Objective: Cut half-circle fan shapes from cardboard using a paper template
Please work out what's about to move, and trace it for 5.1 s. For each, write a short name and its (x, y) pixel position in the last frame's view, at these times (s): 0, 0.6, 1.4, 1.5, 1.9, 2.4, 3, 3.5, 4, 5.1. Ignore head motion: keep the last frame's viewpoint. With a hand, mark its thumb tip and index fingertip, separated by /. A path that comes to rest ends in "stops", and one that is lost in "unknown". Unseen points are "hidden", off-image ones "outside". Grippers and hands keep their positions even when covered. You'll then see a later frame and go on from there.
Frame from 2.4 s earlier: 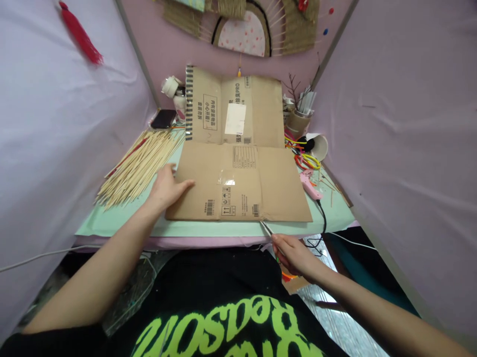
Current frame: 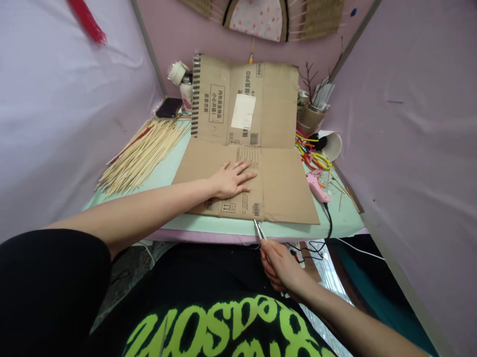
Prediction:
black and silver utility knife: (262, 235) (258, 230) (257, 232) (255, 230) (256, 232) (254, 232) (253, 232) (251, 232) (249, 231) (259, 243)
right hand: (257, 234)/(261, 251) (255, 233)/(259, 249) (253, 234)/(258, 250) (253, 233)/(258, 249) (253, 235)/(257, 250) (250, 233)/(255, 249) (249, 233)/(254, 249) (249, 234)/(252, 249) (248, 233)/(250, 248) (257, 246)/(257, 259)

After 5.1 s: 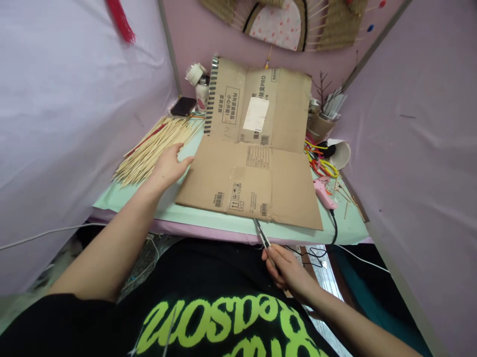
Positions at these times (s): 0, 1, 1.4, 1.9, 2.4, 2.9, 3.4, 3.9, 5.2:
flattened brown cardboard box: (253, 150) (253, 151) (256, 144) (264, 120) (270, 115) (257, 146) (258, 152) stops
black and silver utility knife: (266, 243) (266, 242) (264, 239) (298, 237) (315, 226) (281, 243) (277, 242) (277, 244) (270, 241)
left hand: (195, 158)/(185, 143) (198, 167)/(191, 152) (202, 163)/(202, 157) (195, 130)/(198, 114) (200, 112)/(201, 102) (209, 169)/(206, 159) (230, 178)/(225, 155) (260, 196)/(263, 177) unknown
right hand: (265, 245)/(264, 258) (265, 237)/(265, 255) (263, 236)/(263, 253) (292, 225)/(283, 234) (306, 208)/(291, 210) (275, 236)/(280, 248) (277, 246)/(271, 231) (283, 251)/(273, 235) (272, 246)/(265, 232)

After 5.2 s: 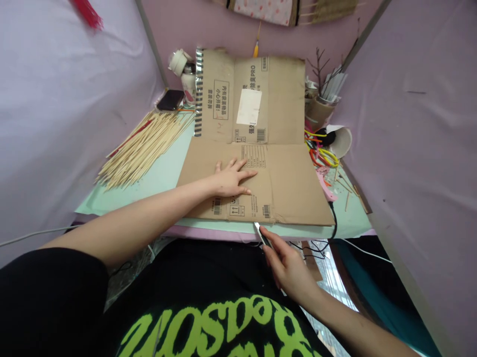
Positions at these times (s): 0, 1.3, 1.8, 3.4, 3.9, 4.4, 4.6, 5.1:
flattened brown cardboard box: (250, 148) (250, 148) (250, 148) (238, 153) (240, 151) stops
black and silver utility knife: (263, 239) (261, 238) (262, 237) hidden (348, 178) (383, 142) (385, 146) (366, 154)
right hand: (265, 245)/(259, 229) (265, 250)/(258, 231) (263, 247)/(257, 229) (323, 184)/(321, 192) (350, 188)/(347, 189) (384, 149)/(368, 167) (379, 154)/(371, 162) (361, 152)/(353, 144)

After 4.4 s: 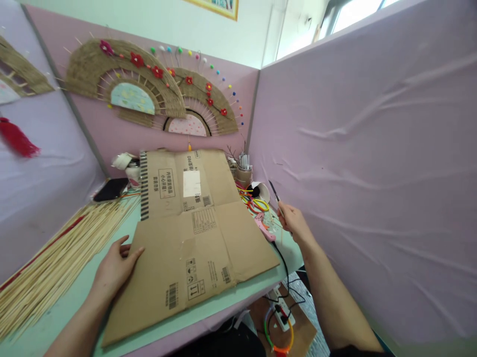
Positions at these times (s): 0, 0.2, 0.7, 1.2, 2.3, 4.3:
black and silver utility knife: (277, 197) (279, 200) (273, 206) (256, 153) hidden hidden
scissors with red and yellow handles: (258, 204) (258, 204) (258, 204) (258, 204) (258, 205) (318, 240)
left hand: (144, 245)/(130, 236) (143, 244)/(130, 237) (142, 244)/(128, 237) (141, 245)/(129, 239) (143, 244)/(130, 240) (116, 224)/(129, 215)
right hand: (279, 202)/(279, 214) (278, 205)/(277, 211) (269, 206)/(265, 201) (253, 150)/(254, 154) (251, 202)/(253, 200) (300, 223)/(302, 235)

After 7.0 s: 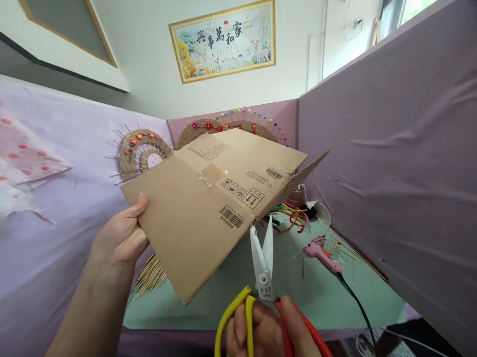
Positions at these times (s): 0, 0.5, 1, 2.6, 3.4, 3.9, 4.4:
flattened brown cardboard box: (216, 193) (217, 199) (217, 193) (211, 181) (204, 184) (208, 184) (215, 194)
scissors with red and yellow handles: hidden (266, 288) (259, 282) hidden (243, 256) (253, 253) (264, 270)
left hand: (148, 200)/(161, 189) (158, 222)/(162, 201) (158, 207)/(166, 187) (147, 187)/(155, 172) (146, 202)/(142, 183) (119, 189)/(136, 176) (181, 132)/(176, 139)

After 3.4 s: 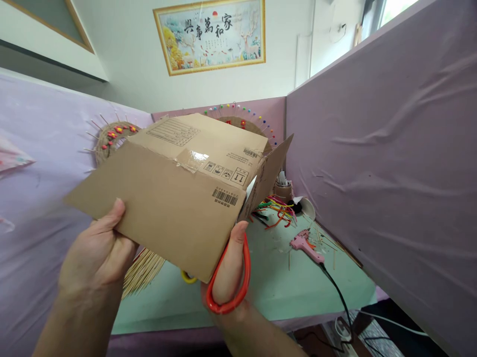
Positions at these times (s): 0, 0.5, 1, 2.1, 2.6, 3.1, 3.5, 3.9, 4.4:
flattened brown cardboard box: (190, 180) (194, 181) (201, 190) (184, 208) (184, 210) (179, 204) (185, 208) (184, 207) (185, 198)
scissors with red and yellow handles: (230, 253) (238, 249) (249, 265) (265, 269) (265, 271) (263, 239) (271, 252) (266, 246) (246, 242)
left hand: (124, 201)/(119, 180) (91, 186)/(112, 172) (165, 126)/(159, 134) (154, 166)/(152, 170) (156, 171)/(153, 175) (150, 171)/(149, 179) (151, 177)/(150, 185) (155, 177)/(154, 185) (158, 164)/(155, 170)
right hand: (246, 224)/(210, 206) (252, 226)/(209, 222) (264, 246)/(228, 277) (271, 232)/(211, 240) (273, 232)/(206, 237) (275, 206)/(210, 215) (279, 207)/(211, 205) (280, 212)/(208, 214) (264, 216)/(239, 260)

